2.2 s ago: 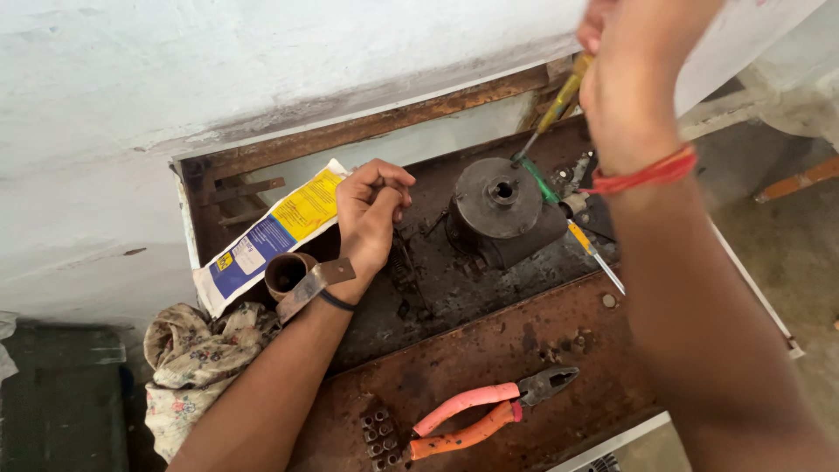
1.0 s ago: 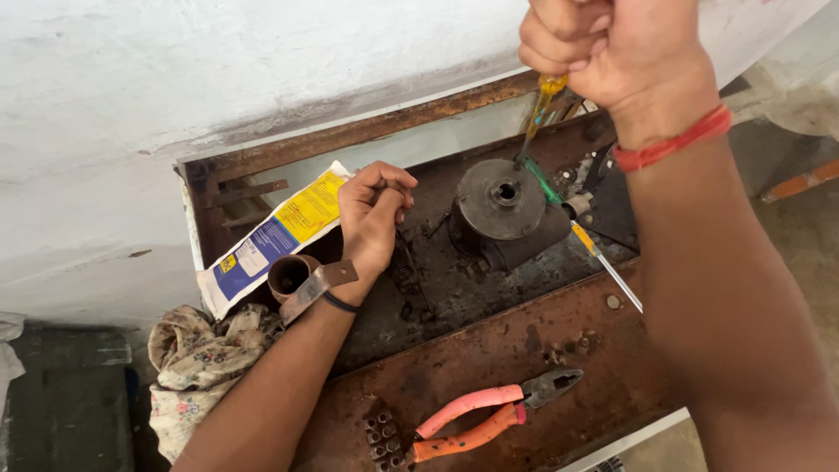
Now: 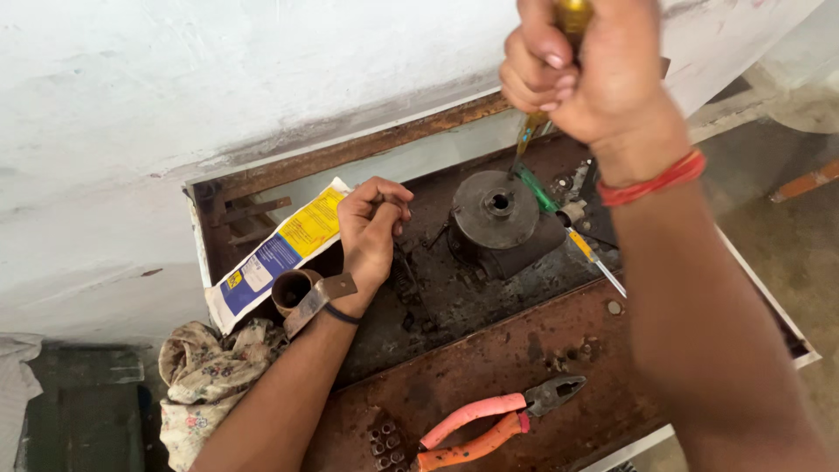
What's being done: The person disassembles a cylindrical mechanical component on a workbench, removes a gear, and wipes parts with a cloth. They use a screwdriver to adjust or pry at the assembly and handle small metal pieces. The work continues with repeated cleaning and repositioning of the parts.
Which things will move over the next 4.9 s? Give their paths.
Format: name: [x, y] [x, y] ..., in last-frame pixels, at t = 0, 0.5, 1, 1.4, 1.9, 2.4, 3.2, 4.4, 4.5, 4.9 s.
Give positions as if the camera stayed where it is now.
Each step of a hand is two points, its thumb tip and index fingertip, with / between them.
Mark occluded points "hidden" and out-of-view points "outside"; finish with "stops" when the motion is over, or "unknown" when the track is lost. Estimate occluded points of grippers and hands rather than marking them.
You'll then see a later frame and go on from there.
yellow-handled screwdriver: [537, 115] [555, 101] [558, 103] [559, 103] [555, 118] outside hidden hidden hidden hidden
dirty patterned cloth rag: [210, 380] [210, 380] [210, 380] [210, 380] [210, 380] [210, 380] [210, 380] [386, 323] [378, 325] [397, 253]
left hand: [394, 203]/[408, 198] [393, 203]/[408, 198] [393, 204]/[408, 199] [395, 203]/[410, 199] [394, 204]/[409, 199] [401, 204]/[418, 195] [409, 305]/[421, 247] [366, 306]/[366, 286] [342, 294]/[351, 267] [342, 201]/[381, 165]
right hand: outside/[577, 63] outside/[594, 38] outside/[593, 38] outside/[594, 25] outside/[617, 39] outside/[703, 43] [486, 305]/[486, 286] [508, 261]/[378, 331] [525, 236]/[380, 332] [592, 148]/[470, 173]

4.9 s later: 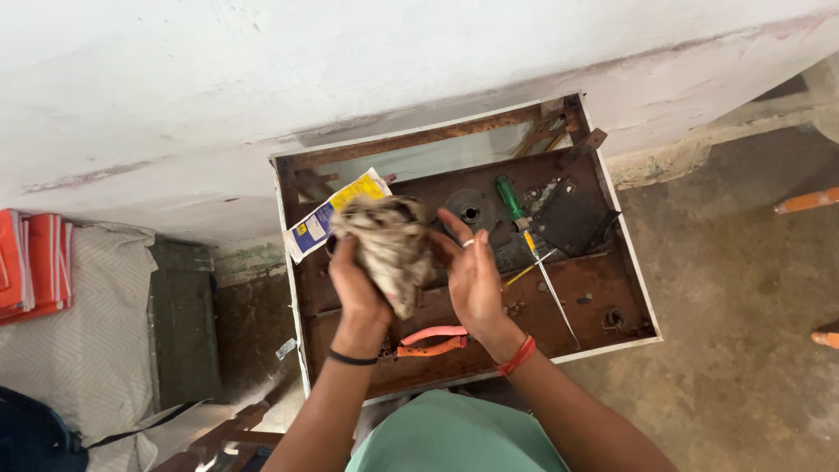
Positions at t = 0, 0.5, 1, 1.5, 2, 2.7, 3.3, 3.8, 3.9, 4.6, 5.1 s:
dirty patterned cloth rag: [389, 246] [415, 246] [456, 272] [409, 255] [428, 293] [455, 218] [423, 250] [436, 250] [445, 245] [420, 276] [407, 321]
left hand: [359, 232]/[382, 213] [418, 240]/[423, 224] [443, 266]/[451, 258] [434, 250]/[429, 233] [402, 238]/[417, 242] [337, 207]/[412, 186] [379, 219]/[425, 208] [402, 225]/[436, 221] [408, 225]/[434, 217] [406, 225]/[433, 220] [414, 269]/[396, 285]
right hand: [478, 233]/[430, 219] [437, 218]/[454, 165] [491, 160]/[463, 125] [453, 189]/[400, 187] [411, 231]/[398, 206] [440, 236]/[449, 208] [414, 251]/[428, 224] [421, 239]/[432, 228] [431, 232]/[441, 222] [407, 283]/[414, 262] [437, 234]/[462, 247]

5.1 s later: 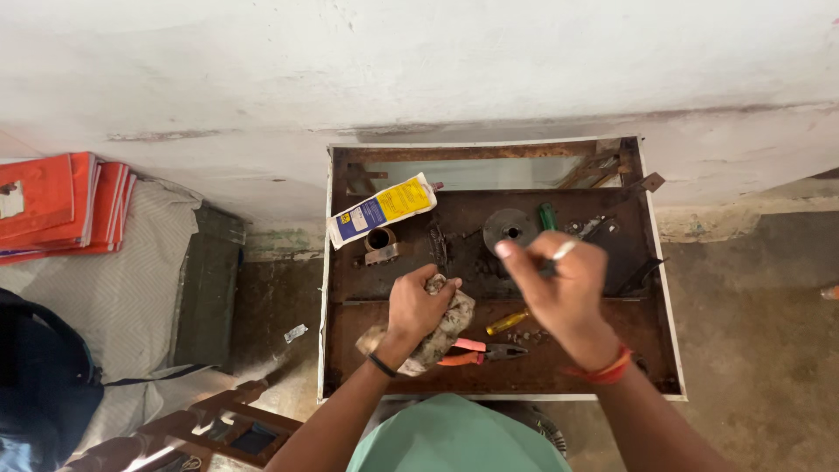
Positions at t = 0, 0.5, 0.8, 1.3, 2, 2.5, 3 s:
dirty patterned cloth rag: [435, 328] [446, 323] [447, 313] [450, 316] [359, 305] [250, 299] [344, 324]
left hand: [455, 280]/[434, 291] [442, 271]/[441, 255] [445, 281]/[460, 255] [460, 269]/[461, 275] [306, 279]/[323, 283] [253, 263]/[262, 262] [354, 288]/[361, 286]
right hand: [497, 251]/[516, 268] [451, 285]/[447, 254] [459, 307]/[459, 279] [473, 285]/[460, 295] [560, 278]/[548, 263] [559, 278]/[554, 269] [523, 287]/[525, 294]

